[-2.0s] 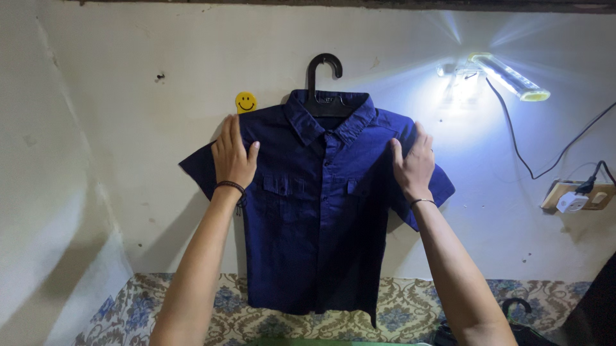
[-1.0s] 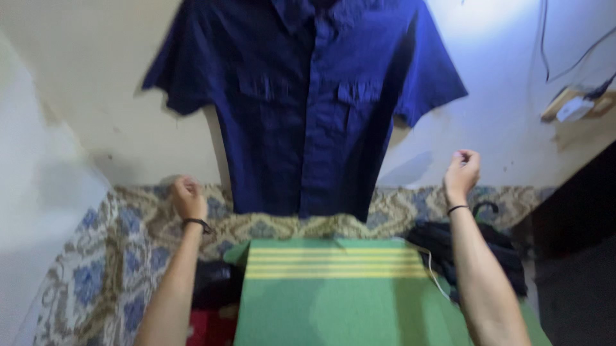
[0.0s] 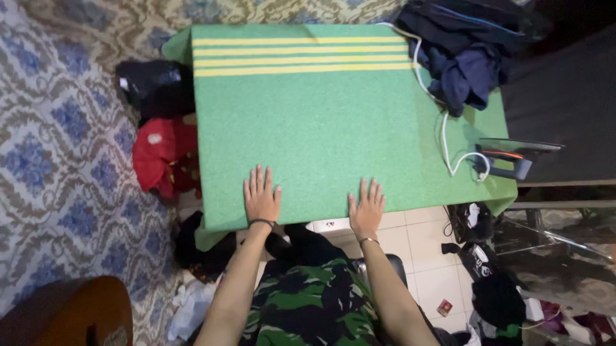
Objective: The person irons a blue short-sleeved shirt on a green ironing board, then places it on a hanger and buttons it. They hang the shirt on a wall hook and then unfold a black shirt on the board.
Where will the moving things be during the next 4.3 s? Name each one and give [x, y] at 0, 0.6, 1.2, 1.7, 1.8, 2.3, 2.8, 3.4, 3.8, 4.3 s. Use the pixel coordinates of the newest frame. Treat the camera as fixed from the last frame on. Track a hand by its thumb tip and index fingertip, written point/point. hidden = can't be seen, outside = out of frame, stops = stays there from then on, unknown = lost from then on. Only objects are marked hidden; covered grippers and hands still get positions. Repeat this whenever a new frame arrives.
bunch of clothes hangers: [476, 12] [476, 12] [476, 12] [476, 12] [476, 12] [477, 15] [484, 16] [481, 15] [485, 1] outside
left hand: [279, 187]/[267, 166] [347, 167]/[345, 150] [437, 45]/[444, 19] [443, 34]/outside [448, 37]/outside [438, 53]/outside [449, 49]/outside [449, 24]/[453, 9] [450, 8]/outside outside
right hand: [350, 194]/[364, 177] [386, 171]/[397, 158] [445, 80]/[456, 72] [435, 84]/[459, 75] [433, 84]/[457, 77] [429, 86]/[454, 82] [457, 70]/[480, 63] [481, 57]/[483, 57] [513, 39]/[511, 37] [485, 44]/[491, 37]

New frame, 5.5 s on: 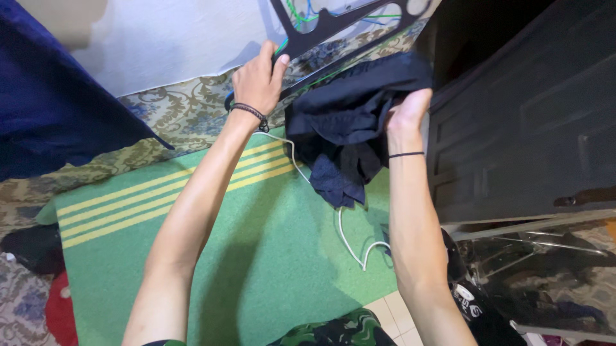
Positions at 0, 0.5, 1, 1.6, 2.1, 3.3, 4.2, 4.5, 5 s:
black short-sleeved shirt: [354, 106] [383, 139] [325, 215] [312, 191] [256, 226] [259, 252] [259, 252] [252, 241] [247, 251]
bunch of clothes hangers: [322, 34] [313, 53] [304, 77] [282, 98] [277, 102] [334, 96] [336, 101] [321, 105] [321, 105]
left hand: [286, 55]/[275, 54] [281, 71]/[271, 67] [275, 93]/[267, 89] [256, 116]/[249, 112] [246, 119]/[240, 114] [312, 103]/[307, 99] [285, 126]/[283, 106] [231, 206]/[223, 196] [220, 272]/[205, 258]
right hand: [423, 66]/[408, 57] [466, 83]/[447, 57] [344, 172]/[338, 146] [337, 177]/[340, 159] [252, 244]/[266, 233] [351, 111]/[367, 78] [354, 121]/[377, 91] [312, 164]/[326, 140] [263, 244]/[268, 224]

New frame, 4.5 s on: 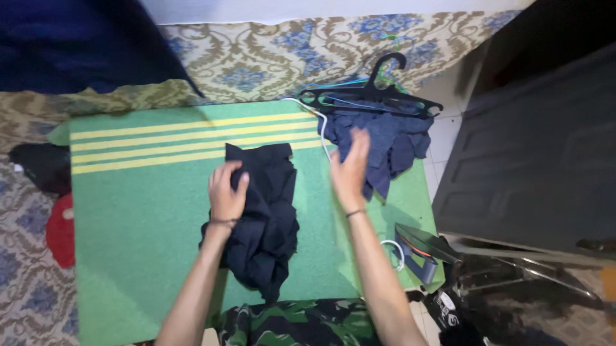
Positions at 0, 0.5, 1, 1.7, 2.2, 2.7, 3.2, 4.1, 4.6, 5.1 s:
black short-sleeved shirt: [260, 216] [252, 225] [252, 230] [135, 327] outside outside outside outside outside [35, 260]
left hand: [247, 177]/[241, 166] [223, 240]/[210, 223] [228, 293]/[227, 277] outside outside outside outside outside unknown
right hand: [335, 152]/[355, 130] [270, 221]/[278, 203] [238, 300]/[231, 285] [195, 305]/[175, 282] outside outside outside [66, 186]/[81, 173] unknown

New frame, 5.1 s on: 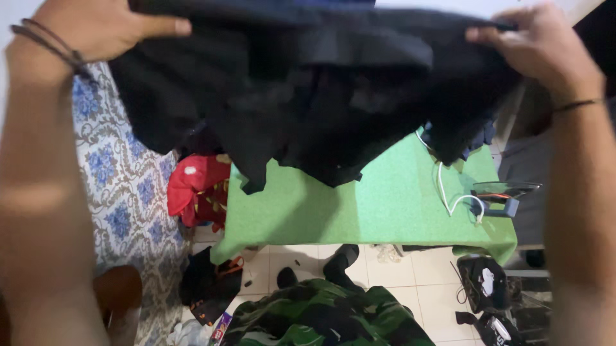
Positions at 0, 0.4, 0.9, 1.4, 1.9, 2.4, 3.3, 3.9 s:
black short-sleeved shirt: [308, 91] [325, 142] [343, 150] [315, 199] [326, 185] [320, 185] [327, 196] [330, 176]
right hand: [482, 36]/[486, 28] [483, 120]/[491, 120] [503, 104]/[500, 111] [408, 173]/[419, 179] [426, 131]/[430, 136] [379, 119]/[384, 123] [383, 253]/[392, 256] [448, 208]/[437, 203]

